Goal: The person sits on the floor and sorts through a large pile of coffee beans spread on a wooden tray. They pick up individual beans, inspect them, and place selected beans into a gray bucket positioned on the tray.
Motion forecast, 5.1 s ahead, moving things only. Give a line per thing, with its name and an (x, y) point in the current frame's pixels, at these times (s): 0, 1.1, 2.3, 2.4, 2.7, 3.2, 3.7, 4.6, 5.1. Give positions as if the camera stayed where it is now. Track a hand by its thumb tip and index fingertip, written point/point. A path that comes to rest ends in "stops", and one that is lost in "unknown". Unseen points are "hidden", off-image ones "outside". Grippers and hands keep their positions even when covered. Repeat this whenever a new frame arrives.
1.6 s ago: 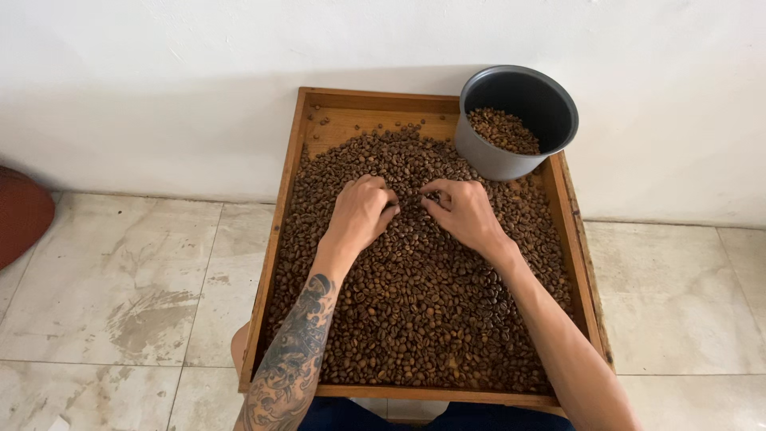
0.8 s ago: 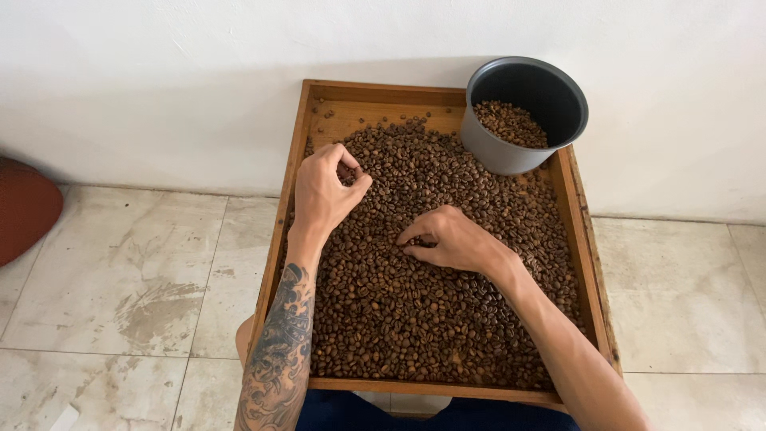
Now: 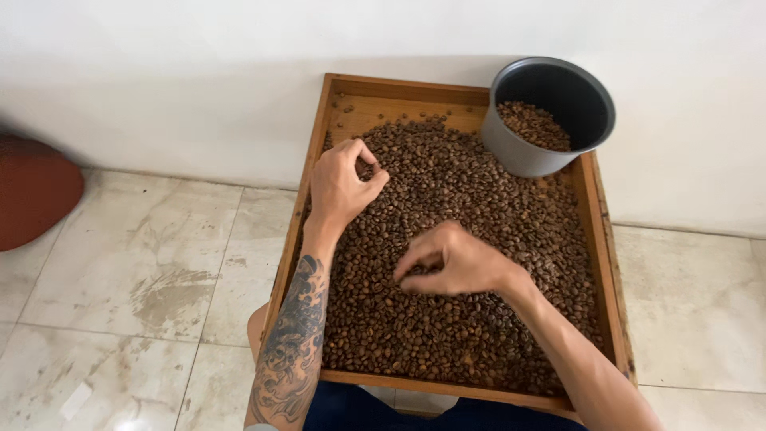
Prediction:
small handful of coffee beans: hidden (430, 230) (524, 184) (528, 179) (535, 178) (519, 180) (509, 183) (569, 102) hidden
left hand: (380, 170)/(372, 170) (377, 169)/(375, 170) (461, 184)/(460, 171) (494, 212)/(492, 193) (495, 218)/(501, 200) (359, 208)/(364, 194) (348, 151)/(349, 149) (356, 144)/(360, 136) (383, 145)/(366, 129)
right hand: (399, 290)/(391, 280) (429, 224)/(408, 232) (524, 146)/(512, 163) (533, 143)/(520, 158) (538, 141)/(524, 157) (519, 149)/(503, 167) (508, 152)/(489, 171) (605, 63)/(563, 79) (559, 155)/(541, 151)

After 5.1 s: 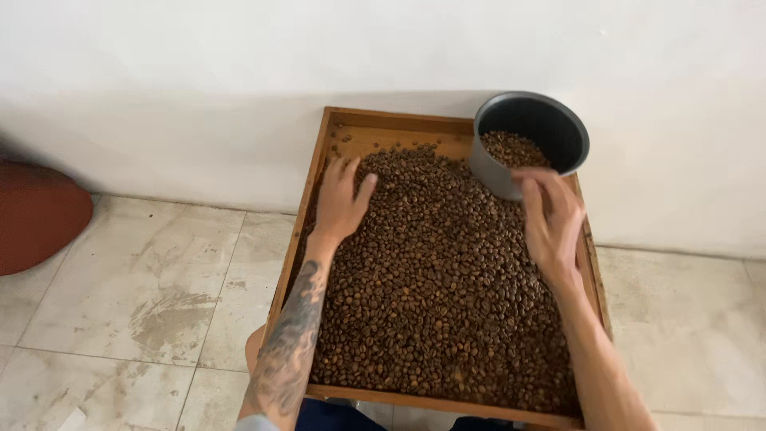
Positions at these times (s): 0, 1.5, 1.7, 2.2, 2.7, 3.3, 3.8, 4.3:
left hand: (376, 171)/(361, 156) (394, 163)/(391, 161) (399, 166)/(391, 164) (371, 160)/(366, 163) (344, 176)/(345, 178) (298, 161)/(302, 162) (273, 163)/(276, 164) (273, 163)/(276, 164)
right hand: (531, 179)/(516, 175) (509, 192)/(506, 189) (502, 191)/(497, 190) (470, 197)/(467, 192) (444, 192)/(445, 188) (366, 209)/(357, 206) (325, 224)/(318, 215) (325, 219)/(328, 212)

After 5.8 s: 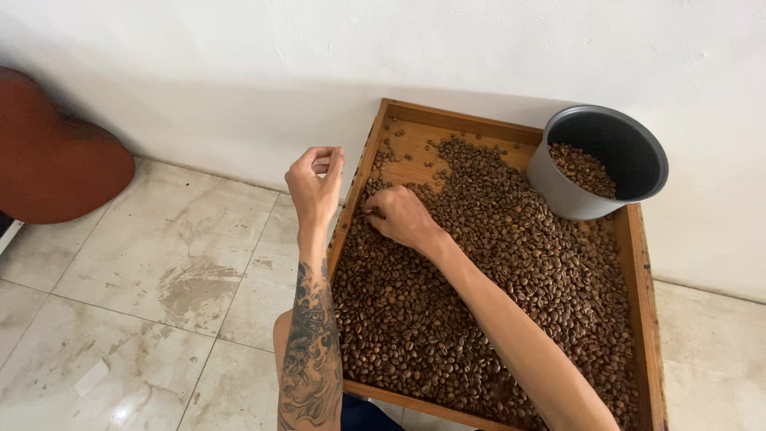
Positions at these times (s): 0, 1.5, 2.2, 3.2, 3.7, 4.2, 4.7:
left hand: (339, 153)/(341, 155) (336, 154)/(338, 156) (393, 164)/(397, 163) (492, 204)/(493, 200) (465, 231)/(463, 225) (505, 199)/(513, 186) (604, 349)/(615, 349)
right hand: (373, 215)/(364, 209) (372, 207)/(370, 206) (412, 155)/(387, 173) (533, 193)/(491, 203) (546, 195)/(517, 196) (538, 198)/(503, 206) (618, 179)/(591, 186)

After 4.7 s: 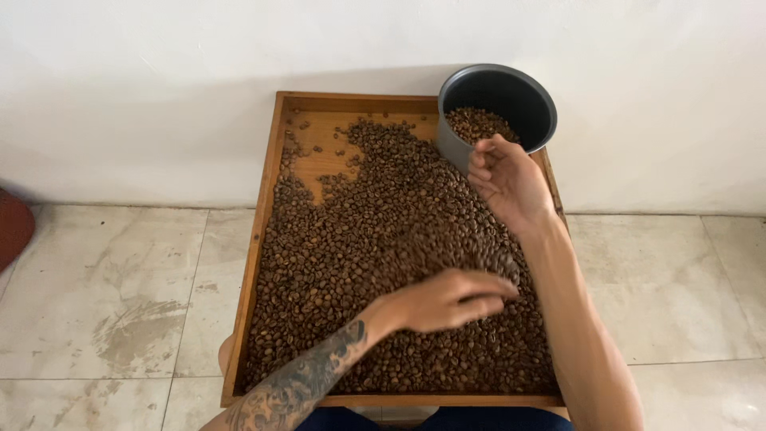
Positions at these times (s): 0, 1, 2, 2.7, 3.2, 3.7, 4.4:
left hand: (505, 306)/(522, 300) (369, 171)/(389, 165) (373, 190)/(383, 184) (354, 187)/(363, 174) (348, 186)/(354, 173) stops
right hand: (500, 135)/(477, 147) (490, 68)/(488, 65) (460, 221)/(454, 220) (390, 241)/(384, 238) (390, 237)/(385, 232) (380, 251)/(371, 243) (378, 247)/(365, 243)

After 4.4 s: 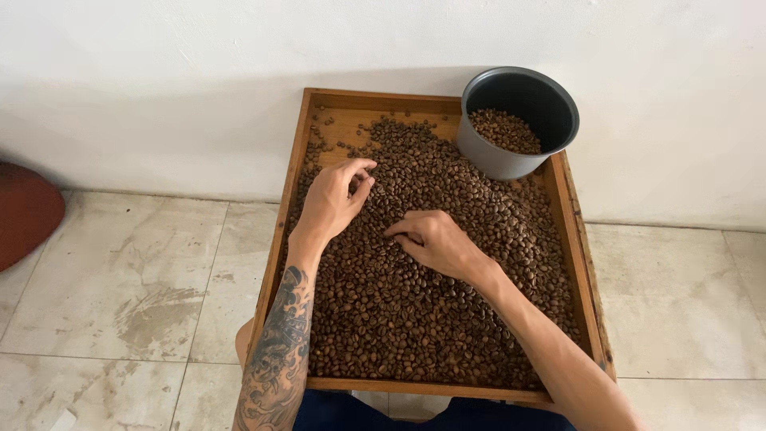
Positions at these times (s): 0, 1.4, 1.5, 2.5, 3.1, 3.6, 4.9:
left hand: (368, 180)/(375, 167) (376, 178)/(382, 164) (375, 177)/(380, 162) (363, 165)/(366, 153) (365, 169)/(368, 157) (363, 166)/(364, 154) (404, 196)/(411, 184)
right hand: (398, 239)/(385, 235) (517, 66)/(511, 68) (501, 84)/(501, 73) (448, 218)/(439, 175) (506, 209)/(496, 191) (347, 263)/(338, 228) (466, 205)/(464, 201)

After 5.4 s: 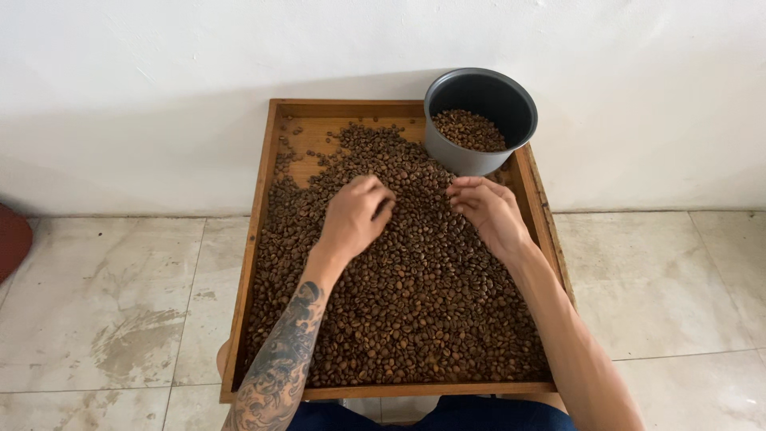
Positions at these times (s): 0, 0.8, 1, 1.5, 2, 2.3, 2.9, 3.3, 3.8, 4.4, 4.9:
left hand: (391, 204)/(390, 202) (336, 177)/(334, 195) (338, 180)/(336, 196) (344, 179)/(346, 191) (361, 182)/(364, 193) (362, 184)/(363, 193) (364, 184)/(365, 189) (395, 198)/(393, 195) (381, 196)/(380, 194) (376, 193)/(374, 193) (376, 190)/(376, 191)
right hand: (465, 190)/(453, 182) (458, 200)/(441, 204) (433, 226)/(430, 222) (452, 201)/(444, 207) (447, 231)/(440, 226) (461, 211)/(455, 202) (435, 225)/(425, 218) (446, 224)/(441, 218) (443, 225)/(441, 220) (459, 198)/(457, 198) (462, 208)/(456, 199)

